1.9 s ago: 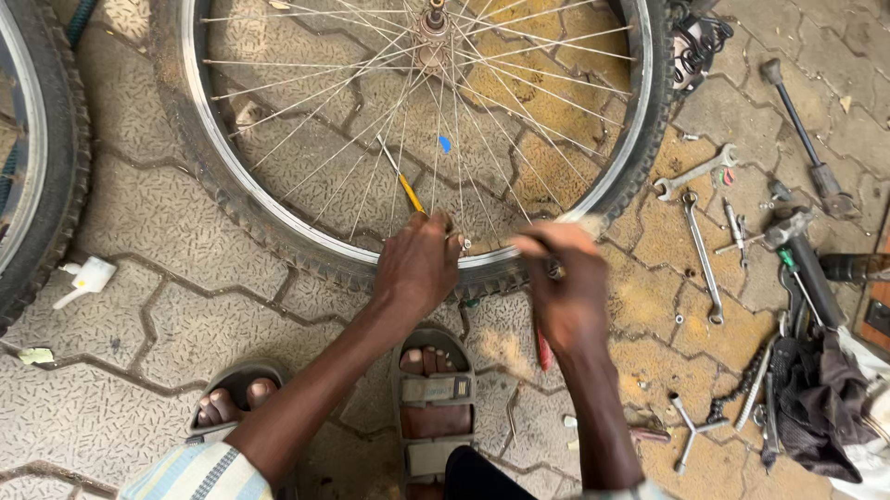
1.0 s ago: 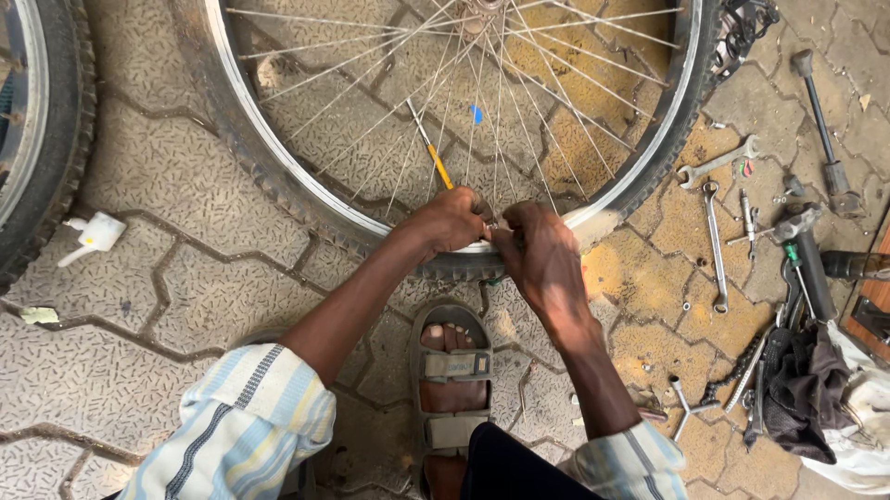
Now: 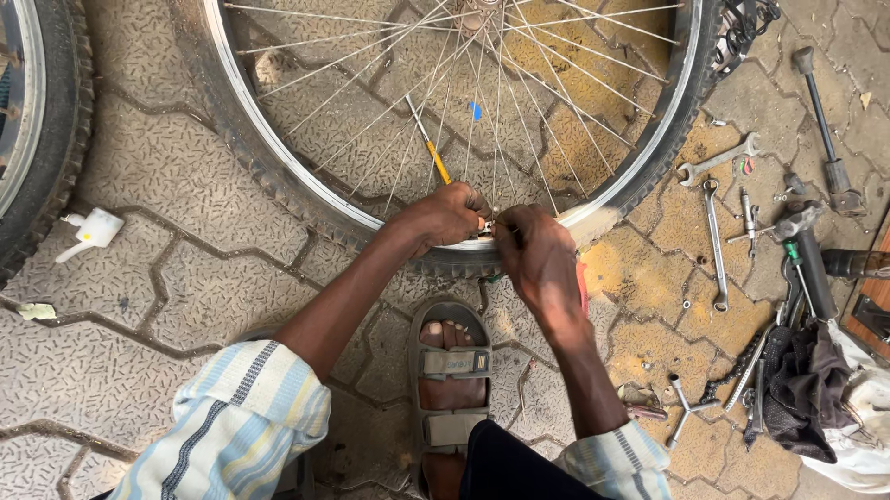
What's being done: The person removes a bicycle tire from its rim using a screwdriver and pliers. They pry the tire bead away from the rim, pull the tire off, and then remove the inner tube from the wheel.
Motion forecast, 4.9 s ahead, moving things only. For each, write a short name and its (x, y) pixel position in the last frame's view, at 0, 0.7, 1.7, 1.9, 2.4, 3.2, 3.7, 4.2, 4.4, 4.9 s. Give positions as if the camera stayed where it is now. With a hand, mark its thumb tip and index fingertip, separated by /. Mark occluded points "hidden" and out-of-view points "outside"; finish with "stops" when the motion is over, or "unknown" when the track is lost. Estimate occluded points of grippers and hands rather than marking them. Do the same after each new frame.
bicycle wheel with knobby tire: (470, 31) (477, 30) (481, 29) (476, 24) (479, 23) (479, 20) outside (532, 2) stops
small metal valve key with holes: (487, 228) (494, 225) (496, 230) (494, 231) (494, 231) (489, 231) (548, 230) (567, 238) (568, 237) (561, 232)
left hand: (484, 228)/(485, 215) (481, 230)/(490, 221) (484, 229)/(489, 222) (481, 227)/(485, 224) (486, 231)/(479, 233) (507, 260)/(481, 215) (561, 302)/(549, 198) (525, 229)/(548, 221) (546, 226)/(549, 215) (555, 219)/(543, 201)
right hand: (503, 230)/(502, 228) (511, 226)/(506, 216) (513, 220)/(498, 215) (510, 223)/(499, 217) (511, 231)/(505, 229) (546, 219)/(539, 206) (551, 260)/(544, 246) (553, 239)/(539, 229) (566, 231)/(548, 212) (564, 226)/(542, 205)

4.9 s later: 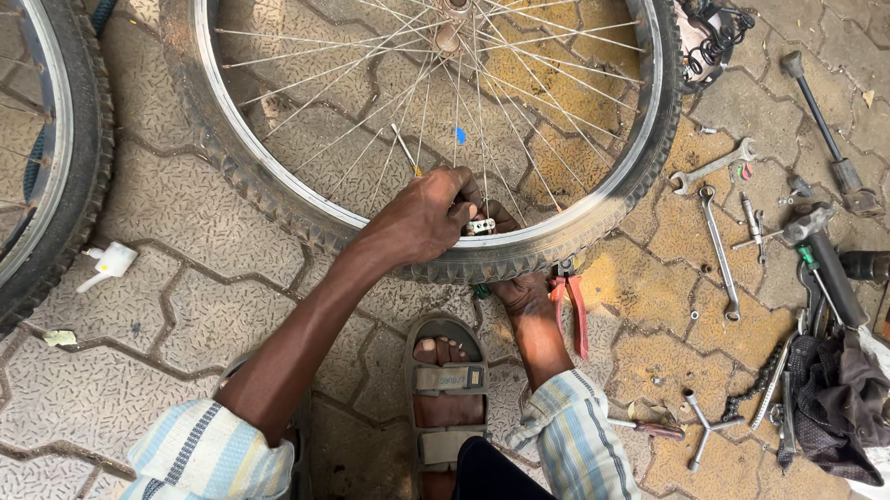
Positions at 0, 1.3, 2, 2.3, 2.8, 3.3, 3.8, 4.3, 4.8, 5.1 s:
bicycle wheel with knobby tire: (438, 42) (437, 36) (436, 31) (432, 36) (440, 19) (438, 25) (460, 25) (454, 17) (445, 15) (440, 39)
small metal valve key with holes: (481, 226) (482, 219) (487, 216) (480, 218) (484, 208) (472, 217) (500, 206) (488, 218) (476, 216) (467, 225)
left hand: (472, 214)/(468, 202) (466, 216)/(472, 217) (477, 220)/(477, 214) (468, 208)/(476, 206) (464, 192)/(471, 187) (439, 208)/(447, 209) (496, 206)/(493, 194) (476, 208)/(499, 205) (455, 210)/(493, 197) (447, 220)/(477, 201)
right hand: (495, 224)/(479, 208) (501, 214)/(479, 197) (505, 206)/(492, 206) (530, 260)/(524, 259) (485, 193)/(486, 179) (535, 255)/(536, 252) (695, 230)/(689, 224) (614, 212)/(611, 208) (499, 210)/(505, 195) (483, 227)/(483, 211)

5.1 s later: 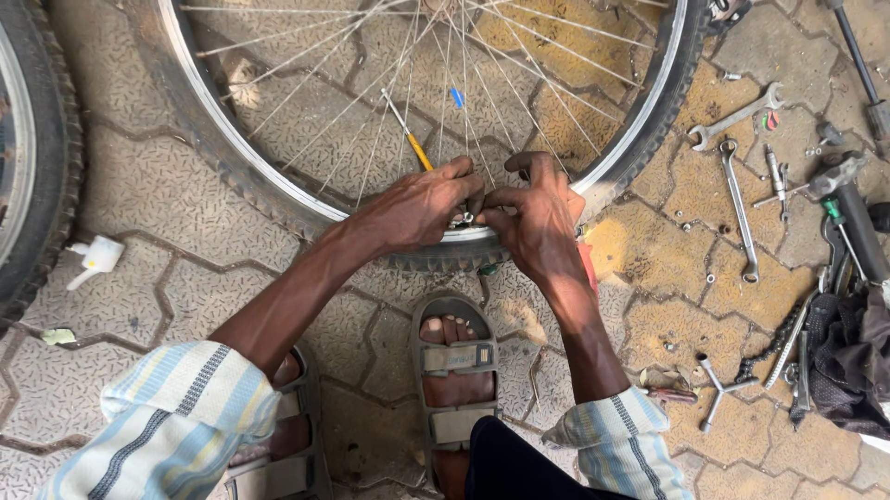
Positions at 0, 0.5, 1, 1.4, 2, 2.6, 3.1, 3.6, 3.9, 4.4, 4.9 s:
bicycle wheel with knobby tire: (428, 28) (425, 13) (417, 1) (421, 5) (415, 7) (418, 11) (421, 16) (411, 16) (410, 15) (413, 15) (416, 10)
small metal valve key with holes: (464, 218) (457, 220) (452, 230) (452, 230) (442, 234) (441, 241) (442, 242) (437, 244) (436, 242) (436, 237) (447, 228)
left hand: (445, 213)/(474, 193) (437, 227)/(448, 211) (432, 216)/(436, 209) (430, 235)/(441, 225) (427, 236)/(428, 220) (405, 241)/(444, 230) (404, 240)/(423, 238) (434, 258)/(431, 221) (453, 258)/(446, 219) (409, 227)/(437, 208) (445, 249)/(438, 224)
right hand: (481, 220)/(479, 204) (469, 225)/(472, 207) (466, 226)/(470, 221) (460, 231)/(474, 222) (449, 227)/(455, 220) (458, 241)/(456, 231) (464, 227)/(451, 224) (445, 250)/(452, 241) (454, 242)/(449, 229) (446, 242)/(448, 229) (455, 230)/(452, 222)

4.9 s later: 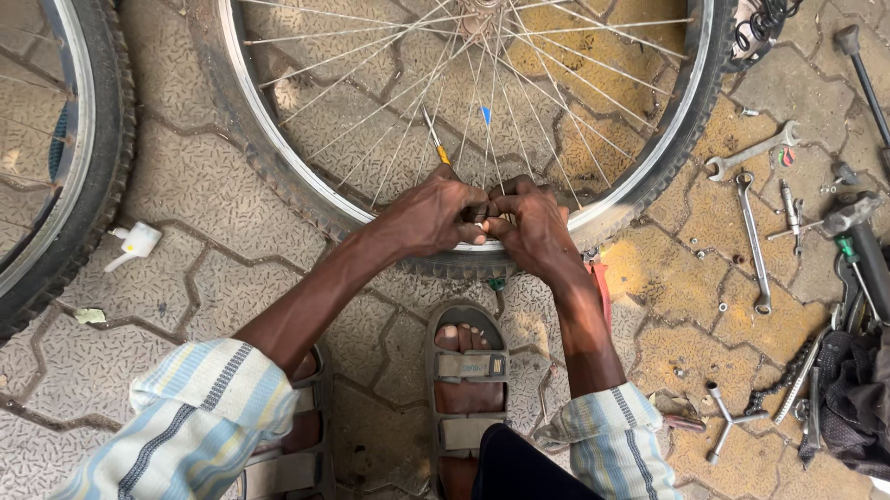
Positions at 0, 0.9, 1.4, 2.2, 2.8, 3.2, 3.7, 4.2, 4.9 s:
bicycle wheel with knobby tire: (470, 31) (455, 39) (455, 39) (442, 7) (439, 29) (414, 10) outside (468, 13) outside
small metal valve key with holes: (481, 225) (527, 196) hidden hidden hidden hidden hidden hidden hidden
left hand: (480, 243)/(474, 221) (519, 213)/(516, 181) (461, 198)/(467, 204) (440, 230)/(417, 230) (436, 255)/(412, 248) (434, 235)/(393, 236) outside (275, 157)/(223, 208) (260, 89)/(249, 126)
right hand: (488, 228)/(486, 220) (528, 207)/(545, 176) (687, 241)/(707, 259) (604, 214)/(629, 213) (600, 236)/(627, 217) (426, 200)/(430, 193) (364, 204)/(388, 209) (370, 215)/(376, 216) (341, 162)/(352, 166)

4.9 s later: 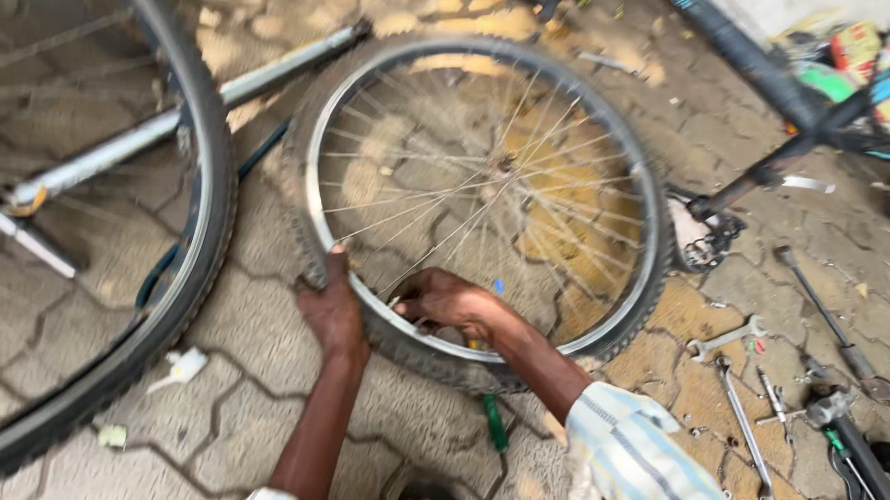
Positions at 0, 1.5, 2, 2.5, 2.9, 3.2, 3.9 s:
bicycle wheel with knobby tire: (484, 201) (460, 195) (450, 197) (449, 194) (445, 192) (422, 189) (414, 197)
left hand: (338, 250)/(315, 271) (305, 268)/(263, 289) (300, 270)/(258, 290) (295, 273)/(255, 293) (289, 277)/(268, 286) (246, 283)/(275, 276) (237, 271)/(229, 280)
right hand: (384, 307)/(388, 309) (353, 318)/(355, 313) (358, 313)/(353, 317) (371, 301)/(367, 296) (396, 311)/(389, 305) (569, 395)/(572, 386) (676, 453)/(672, 451)

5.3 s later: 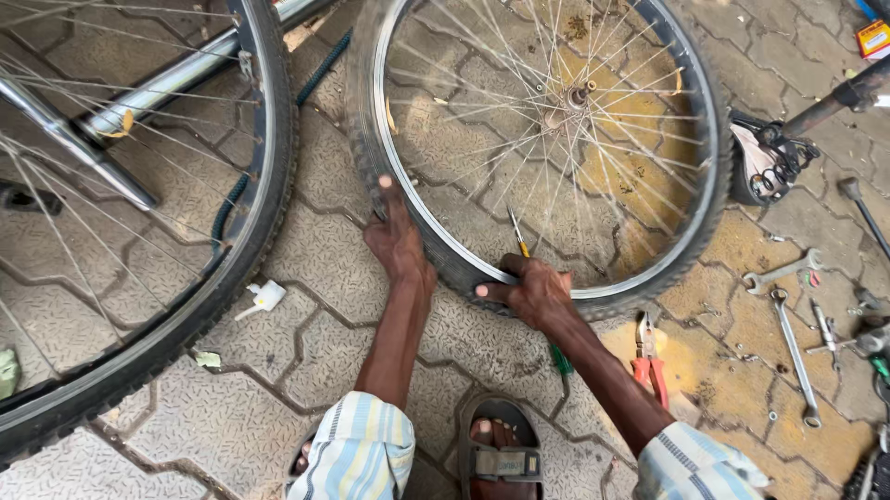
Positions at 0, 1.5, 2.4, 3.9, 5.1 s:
bicycle wheel with knobby tire: (545, 125) (532, 137) (563, 133) (515, 119) (535, 114)
flat screwdriver with brown handle: outside outside hidden (519, 327) (531, 295)
left hand: (389, 179)/(408, 208) (388, 179)/(395, 186) (418, 192)/(435, 219) (392, 199)/(422, 219) (447, 196)/(474, 232)
right hand: (483, 290)/(494, 269) (459, 273)/(477, 264) outside (527, 364)/(534, 335) (529, 324)/(537, 290)

